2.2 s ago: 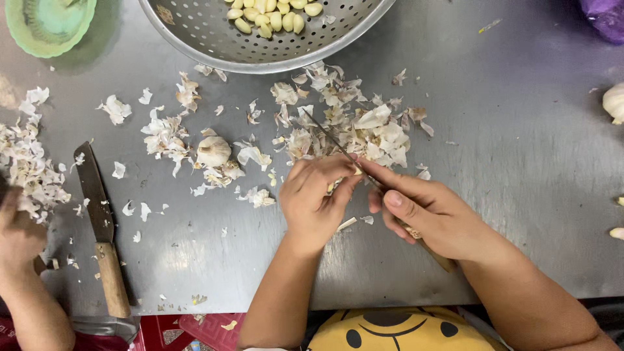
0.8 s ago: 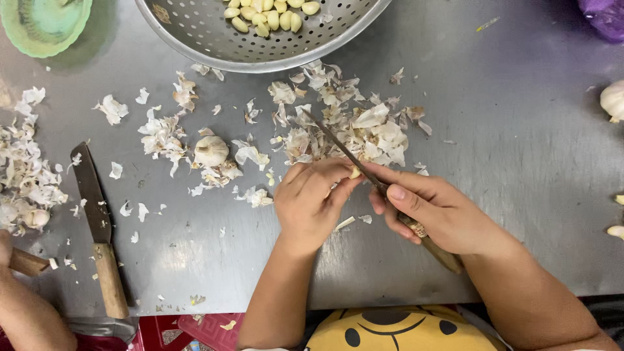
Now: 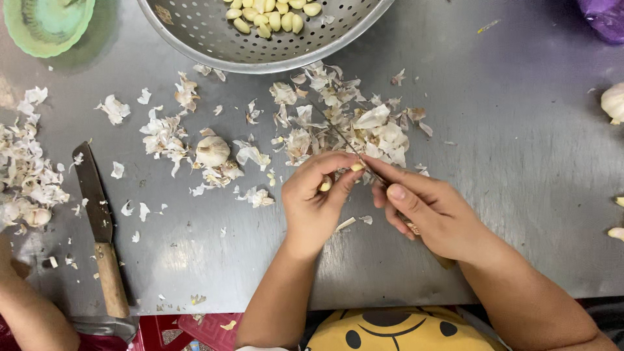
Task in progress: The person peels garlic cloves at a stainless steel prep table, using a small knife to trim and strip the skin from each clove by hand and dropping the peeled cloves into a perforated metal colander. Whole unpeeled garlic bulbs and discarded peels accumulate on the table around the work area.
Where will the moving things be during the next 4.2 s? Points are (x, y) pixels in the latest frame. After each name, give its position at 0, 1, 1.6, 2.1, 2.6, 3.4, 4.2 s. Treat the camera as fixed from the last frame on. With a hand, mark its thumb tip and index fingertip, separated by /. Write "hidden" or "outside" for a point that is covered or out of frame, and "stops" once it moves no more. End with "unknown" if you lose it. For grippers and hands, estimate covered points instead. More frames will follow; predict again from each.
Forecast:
wooden-handled knife with rounded tip: (380, 180) (384, 176) (377, 177) (377, 183) (373, 189) (371, 191) (409, 158)
small slender garlic clove: (357, 167) (358, 165) (353, 161) (340, 162) (348, 170) (354, 165) (326, 145)
plump garlic clove: (325, 184) (325, 185) (327, 185) hidden hidden (323, 184) (304, 166)
left hand: (355, 172)/(351, 160) (353, 176)/(349, 166) (351, 172)/(348, 159) (336, 165)/(338, 155) (340, 171)/(346, 164) (350, 178)/(351, 156) (328, 152)/(324, 140)
right hand: (395, 191)/(370, 158) (402, 184)/(369, 158) (393, 191)/(368, 159) (386, 200)/(370, 160) (389, 201)/(361, 167) (380, 206)/(367, 158) (420, 159)/(396, 131)

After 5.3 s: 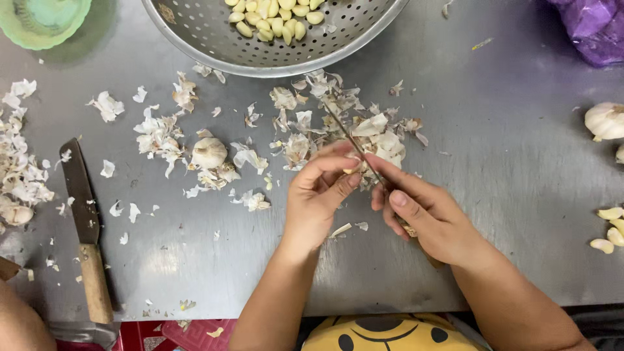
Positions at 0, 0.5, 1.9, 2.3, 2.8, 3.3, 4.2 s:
wooden-handled knife with rounded tip: (379, 178) (374, 189) (381, 183) (369, 190) (384, 179) (372, 178) (385, 178)
left hand: (358, 178)/(351, 156) (353, 182)/(345, 172) (357, 188)/(354, 164) (358, 189)/(356, 164) (357, 189)/(355, 166) (355, 187)/(348, 166) (352, 184)/(349, 158)
right hand: (396, 195)/(372, 160) (384, 202)/(363, 167) (388, 198)/(368, 160) (382, 206)/(367, 163) (398, 192)/(370, 160) (382, 193)/(369, 156) (399, 180)/(367, 160)

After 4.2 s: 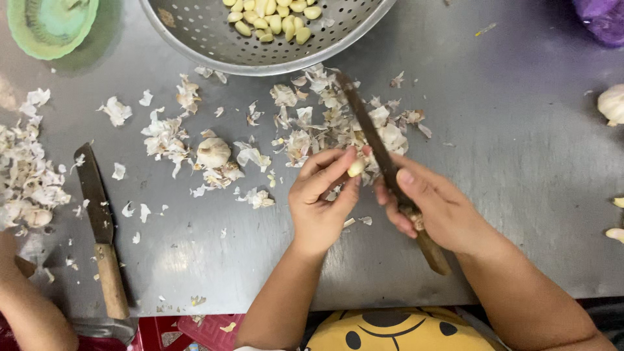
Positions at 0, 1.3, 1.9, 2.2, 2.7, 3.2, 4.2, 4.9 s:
wooden-handled knife with rounded tip: (389, 172) (445, 123) (432, 135) (425, 143) (376, 183) (383, 182) (371, 187) (410, 158)
plump garlic clove: (356, 168) (394, 156) (394, 172) (389, 167) (360, 164) (355, 167) (358, 169) (349, 168)
left hand: (357, 179)/(352, 153) (352, 161)/(354, 152) (389, 188)/(391, 168) (384, 185)/(383, 171) (357, 175)/(353, 153) (355, 178)/(350, 157) (355, 179)/(352, 160) (351, 184)/(338, 155)
right hand: (404, 173)/(370, 154) (464, 134)/(436, 113) (441, 134)/(439, 90) (435, 139)/(423, 103) (387, 194)/(369, 154) (398, 184)/(364, 159) (390, 198)/(370, 159) (409, 171)/(393, 131)

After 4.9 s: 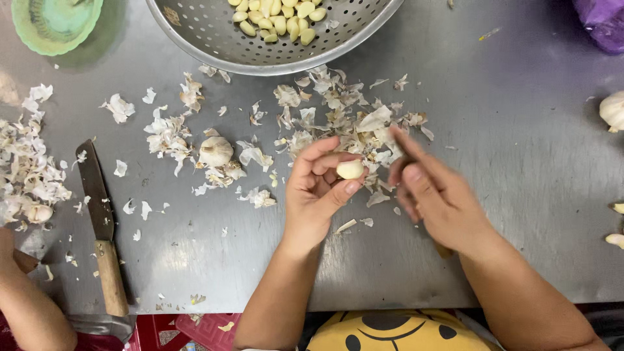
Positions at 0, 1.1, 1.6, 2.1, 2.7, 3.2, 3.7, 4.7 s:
wooden-handled knife with rounded tip: (411, 161) (384, 183) (387, 178) (381, 186) (381, 185) (380, 185) (406, 166) (403, 167)
plump garlic clove: (350, 170) (358, 172) (356, 173) (357, 168) (358, 171) (358, 173) (371, 142) (351, 167)
left hand: (352, 185)/(340, 156) (361, 180)/(355, 161) (359, 180)/(349, 164) (352, 180)/(351, 156) (351, 183)/(353, 160) (359, 189)/(355, 162) (353, 178)/(341, 142) (357, 177)/(348, 155)
right hand: (410, 173)/(395, 133) (396, 192)/(370, 158) (393, 190)/(373, 154) (398, 198)/(377, 152) (398, 196)/(368, 163) (394, 199)/(368, 163) (422, 180)/(392, 146) (410, 173)/(384, 141)

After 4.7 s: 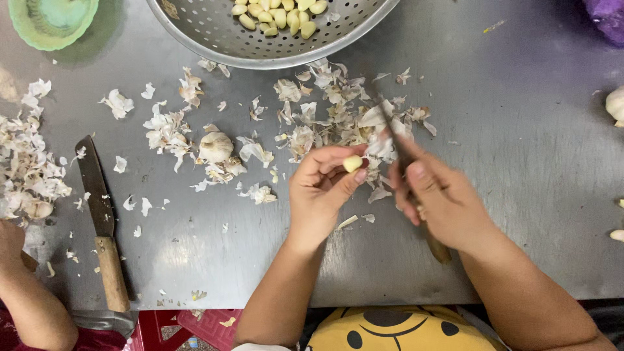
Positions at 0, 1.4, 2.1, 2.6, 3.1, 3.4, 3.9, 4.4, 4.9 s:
wooden-handled knife with rounded tip: (405, 163) (378, 179) (378, 179) (378, 179) (378, 179) (376, 179) (403, 132) (354, 209) (350, 200)
white garlic bulb: hidden hidden hidden (360, 167) (345, 132) (341, 143) (333, 172) (351, 183) (342, 174)
left hand: (358, 173)/(350, 151) (427, 222)/(415, 219) (405, 219)/(399, 211) (337, 174)/(333, 165) (345, 164)/(349, 133) (342, 159)/(329, 130) (310, 160)/(336, 154) (329, 160)/(358, 164) (330, 171)/(349, 161)

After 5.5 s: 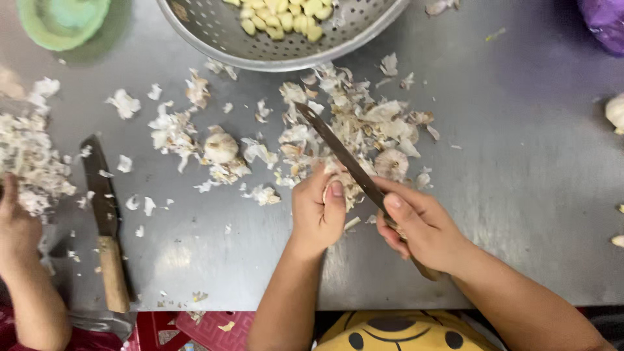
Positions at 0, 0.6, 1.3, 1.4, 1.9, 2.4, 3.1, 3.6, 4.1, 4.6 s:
wooden-handled knife with rounded tip: (367, 185) (379, 179) (358, 203) (373, 183) (425, 133) (435, 119) (473, 99) (412, 146) (441, 127) (408, 145)
white garlic bulb: (336, 185) (354, 177) (342, 202) (353, 198) (361, 173) (370, 188) (377, 176) (380, 200) (395, 181) (383, 195)
left hand: (338, 185)/(346, 173) (346, 176)/(365, 155) (356, 214)/(351, 196) (355, 216)/(359, 191) (351, 189)/(356, 150) (359, 195)/(370, 164) (377, 190)/(370, 159) (374, 201)/(377, 185) (328, 173)/(330, 156) (373, 190)/(381, 185)
right hand: (393, 200)/(364, 184) (398, 209)/(395, 155) (382, 219)/(363, 190) (409, 187)/(380, 197) (428, 156)/(432, 118) (413, 157)/(446, 106) (420, 163)/(478, 101) (391, 198)/(415, 150) (407, 175)/(424, 125) (383, 197)/(394, 146)

